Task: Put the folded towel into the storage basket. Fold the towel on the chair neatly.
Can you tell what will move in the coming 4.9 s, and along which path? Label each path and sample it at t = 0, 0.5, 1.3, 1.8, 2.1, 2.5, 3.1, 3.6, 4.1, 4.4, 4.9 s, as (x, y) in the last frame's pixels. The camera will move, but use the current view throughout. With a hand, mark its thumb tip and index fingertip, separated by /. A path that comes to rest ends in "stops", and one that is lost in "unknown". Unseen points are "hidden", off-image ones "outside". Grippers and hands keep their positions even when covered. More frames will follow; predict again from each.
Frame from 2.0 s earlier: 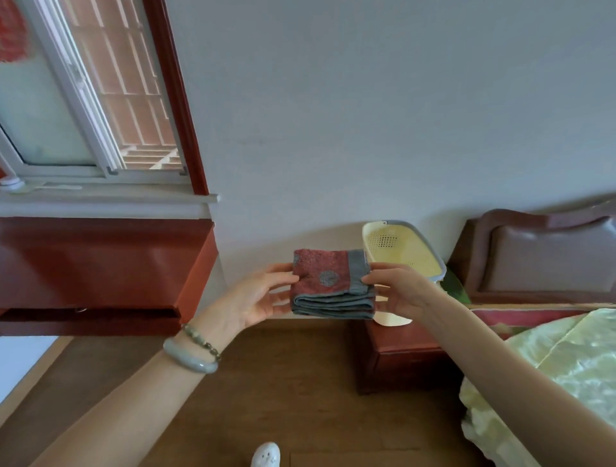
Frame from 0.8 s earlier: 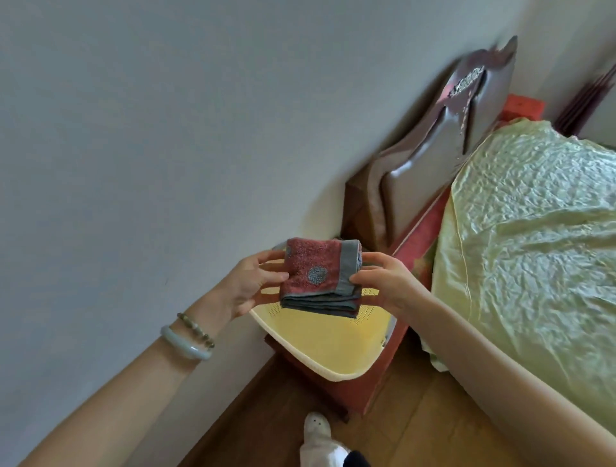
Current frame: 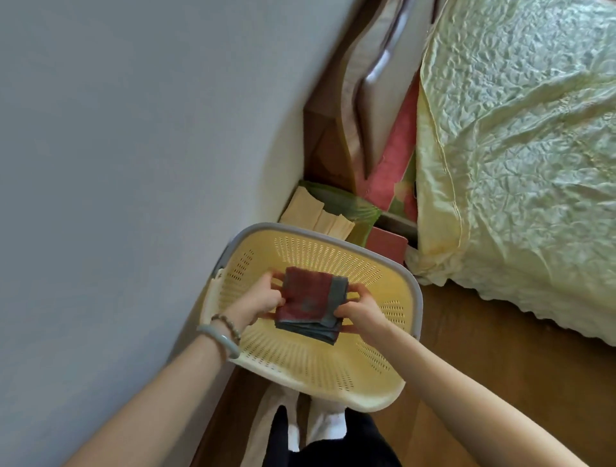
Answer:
left hand: (282, 300)/(288, 280) (288, 302)/(294, 289) (289, 304)/(287, 287) (302, 290)/(303, 253) (346, 277)/(354, 201) outside unknown
right hand: (336, 315)/(339, 294) (327, 315)/(331, 304) (325, 315)/(332, 301) (327, 307)/(330, 266) (406, 315)/(418, 239) outside unknown

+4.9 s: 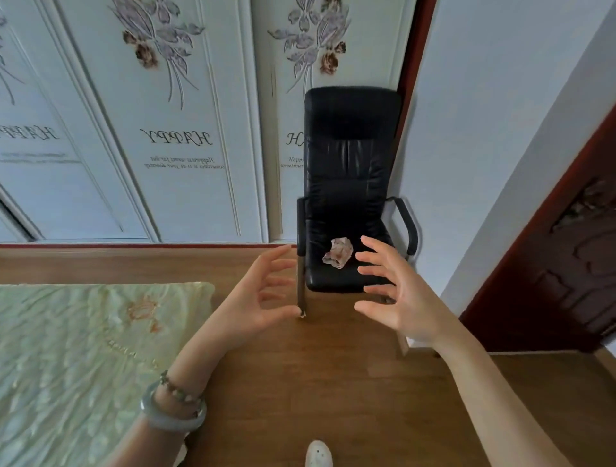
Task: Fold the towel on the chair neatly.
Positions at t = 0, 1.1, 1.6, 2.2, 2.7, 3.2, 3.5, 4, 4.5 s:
orange and beige checked towel: (338, 253) (338, 253) (338, 253) (338, 253) (338, 250) (340, 239) (349, 217) (349, 176) (352, 155)
left hand: (303, 311)/(291, 247) (345, 184)/(347, 169) (345, 189)/(348, 178) (330, 234)/(327, 230) (324, 262)/(321, 258) (330, 246)/(328, 243) (350, 209)/(344, 206) (355, 154)/(355, 153) (356, 116)/(356, 116)
right hand: (352, 303)/(360, 237) (367, 178)/(365, 163) (362, 186)/(358, 176) (349, 236)/(346, 234) (338, 263)/(336, 258) (344, 234)/(343, 233) (344, 205)/(342, 202) (355, 152)/(355, 146) (356, 143)/(356, 140)

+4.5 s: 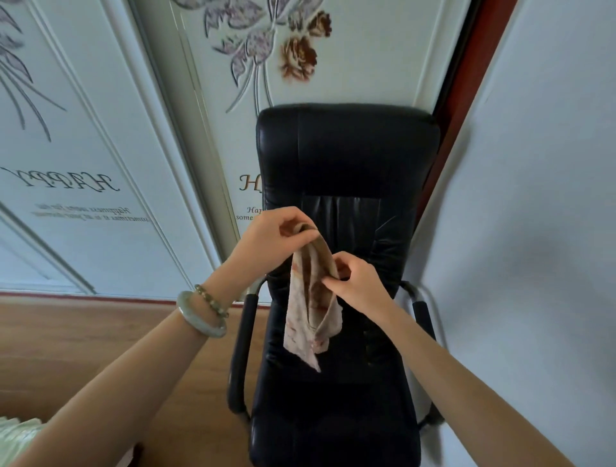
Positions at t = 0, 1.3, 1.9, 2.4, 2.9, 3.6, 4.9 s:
orange and beige checked towel: (313, 299) (322, 291) (324, 324) (329, 286) (332, 340) (328, 399) (327, 397)
left hand: (315, 233)/(315, 232) (261, 244)/(269, 236) (259, 268)/(265, 264) (273, 240)/(280, 237) (279, 353)/(286, 352) (278, 435)/(283, 435) (286, 357)/(287, 352)
right hand: (322, 278)/(322, 269) (393, 255)/(385, 254) (399, 274)/(393, 272) (400, 249)/(394, 246) (395, 356)/(388, 354) (388, 445)/(382, 443) (359, 354)/(358, 352)

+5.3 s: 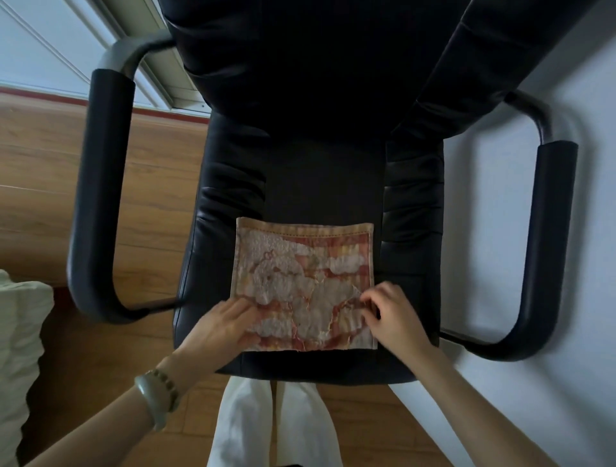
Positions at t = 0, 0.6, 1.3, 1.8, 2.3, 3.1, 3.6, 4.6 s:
orange and beige checked towel: (304, 286) (304, 285) (304, 330) (307, 297) (305, 291) (304, 291) (309, 292) (341, 291)
left hand: (261, 342)/(259, 322) (229, 357)/(235, 338) (219, 410)/(224, 401) (234, 272)/(231, 269) (236, 282)/(219, 280) (245, 298)/(243, 292) (270, 293)/(267, 278) (309, 297)/(294, 281)
right hand: (362, 312)/(363, 303) (374, 366)/(367, 347) (393, 386)/(385, 387) (379, 275)/(387, 262) (365, 274)/(365, 255) (298, 311)/(307, 267) (310, 291)/(318, 265) (369, 286)/(379, 270)

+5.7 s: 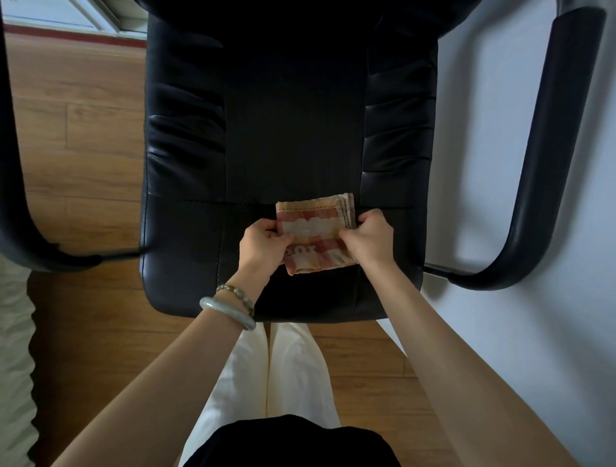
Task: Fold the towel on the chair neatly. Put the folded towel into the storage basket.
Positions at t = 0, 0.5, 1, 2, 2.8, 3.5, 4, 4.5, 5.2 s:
left hand: (289, 232)/(286, 225) (280, 236)/(278, 229) (271, 239)/(273, 224) unknown
right hand: (342, 227)/(357, 217) (325, 240)/(333, 236) (346, 254)/(347, 225) unknown

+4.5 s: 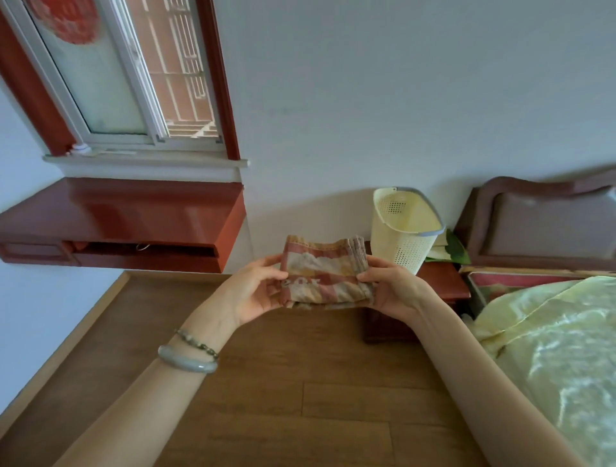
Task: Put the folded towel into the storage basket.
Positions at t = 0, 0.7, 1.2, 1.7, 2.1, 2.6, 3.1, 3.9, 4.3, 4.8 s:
orange and beige checked towel: (326, 272) (359, 181) (372, 165) (389, 159) (407, 177) (409, 210) (400, 237) (395, 254) (394, 248) (394, 248)
left hand: (289, 278)/(297, 258) (338, 181)/(342, 174) (355, 164)/(362, 161) (375, 158)/(386, 155) (395, 175)/(406, 172) (400, 204)/(410, 205) (396, 230)/(401, 233) (389, 247)/(392, 248) (407, 220)/(413, 222) (430, 166)/(445, 165)
right hand: (357, 285)/(339, 262) (376, 188)/(372, 181) (384, 172)/(387, 167) (396, 169)/(402, 164) (410, 188)/(418, 185) (410, 219)/(419, 220) (401, 244)/(405, 247) (395, 258)/(402, 265) (402, 226)/(413, 230) (430, 179)/(452, 177)

